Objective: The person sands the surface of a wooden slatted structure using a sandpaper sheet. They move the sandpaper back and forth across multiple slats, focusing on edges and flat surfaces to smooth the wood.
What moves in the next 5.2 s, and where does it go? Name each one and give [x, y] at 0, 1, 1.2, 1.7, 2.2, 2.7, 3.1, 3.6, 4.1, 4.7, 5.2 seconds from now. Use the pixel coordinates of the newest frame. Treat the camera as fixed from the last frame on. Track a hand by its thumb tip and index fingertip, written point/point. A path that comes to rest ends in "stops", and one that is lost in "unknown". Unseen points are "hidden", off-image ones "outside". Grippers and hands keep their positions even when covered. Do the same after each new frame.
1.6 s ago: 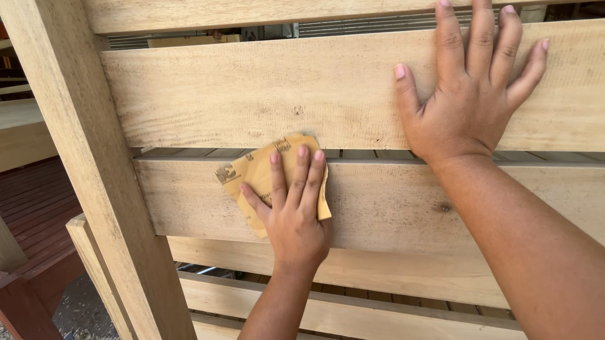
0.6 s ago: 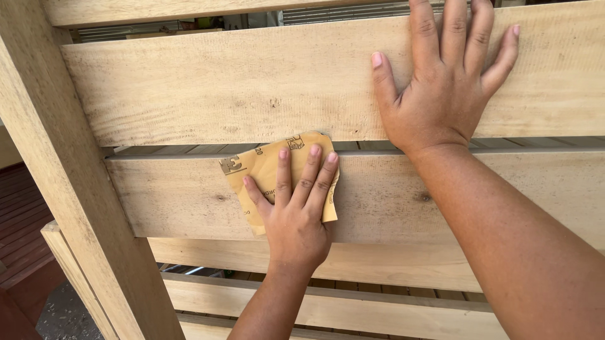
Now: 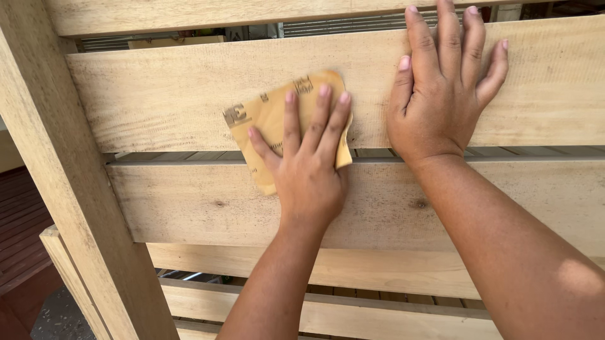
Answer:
yellow sandpaper sheet: [289, 128] [253, 148] [220, 80] [200, 90] [164, 99] [137, 102] [127, 65] [129, 101] [129, 112] [124, 47] [115, 54]
left hand: [333, 146]/[347, 97] [286, 162]/[309, 113] [264, 97]/[275, 46] [245, 115]/[250, 64] [212, 110]/[209, 68] [187, 108]/[181, 70] [180, 89]/[170, 46] [146, 125]/[135, 85] [148, 121]/[128, 82] [141, 91]/[110, 31] [138, 89]/[109, 40]
right hand: [411, 61]/[413, 9] [407, 66]/[407, 24] [402, 67]/[414, 20] [322, 119]/[377, 48] [314, 128]/[369, 56] [314, 128]/[369, 57] [315, 128]/[371, 58] [317, 126]/[376, 58] [324, 123]/[383, 57] [333, 125]/[386, 56] [333, 125]/[385, 57]

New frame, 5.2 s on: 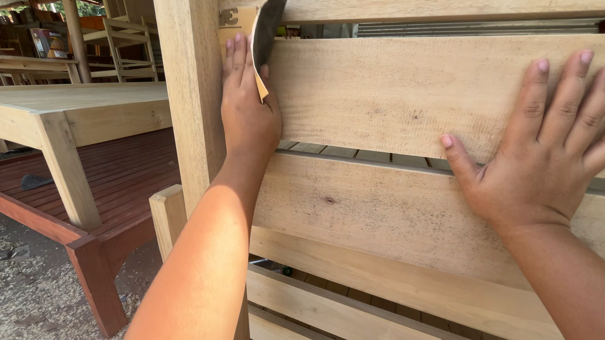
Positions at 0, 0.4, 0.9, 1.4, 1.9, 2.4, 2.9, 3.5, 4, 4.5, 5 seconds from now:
yellow sandpaper sheet: [250, 45] [245, 61] [270, 111] [316, 114] [371, 141] [439, 165] [492, 160] [579, 200] outside outside outside
left hand: [260, 80]/[249, 32] [258, 84]/[245, 52] [280, 135]/[264, 90] [346, 138]/[342, 87] [395, 158]/[417, 115] [439, 186]/[501, 148] [497, 184]/[559, 148] [573, 233]/outside [582, 194]/outside [533, 140]/[540, 92] [536, 140]/[548, 85]
right hand: [458, 138]/[542, 67] [458, 138]/[542, 66] [458, 143]/[541, 73] [469, 127]/[534, 63] [485, 144]/[514, 88] [593, 200]/outside [597, 203]/outside outside [595, 199]/outside [593, 244]/outside [557, 209]/[575, 156]

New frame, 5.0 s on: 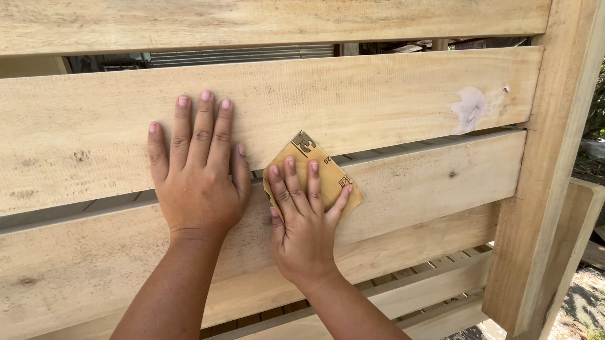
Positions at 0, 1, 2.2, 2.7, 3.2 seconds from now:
yellow sandpaper sheet: [310, 179] [311, 190] [333, 80] [354, 104] [347, 136]
left hand: [236, 144]/[225, 101] [235, 143]/[225, 101] [226, 145]/[223, 102] [224, 145]/[220, 101] [257, 130]/[237, 77]
right hand: [271, 191]/[265, 150] [272, 201]/[269, 162] [292, 103]/[298, 56] [314, 120]/[321, 74] [305, 157]/[313, 109]

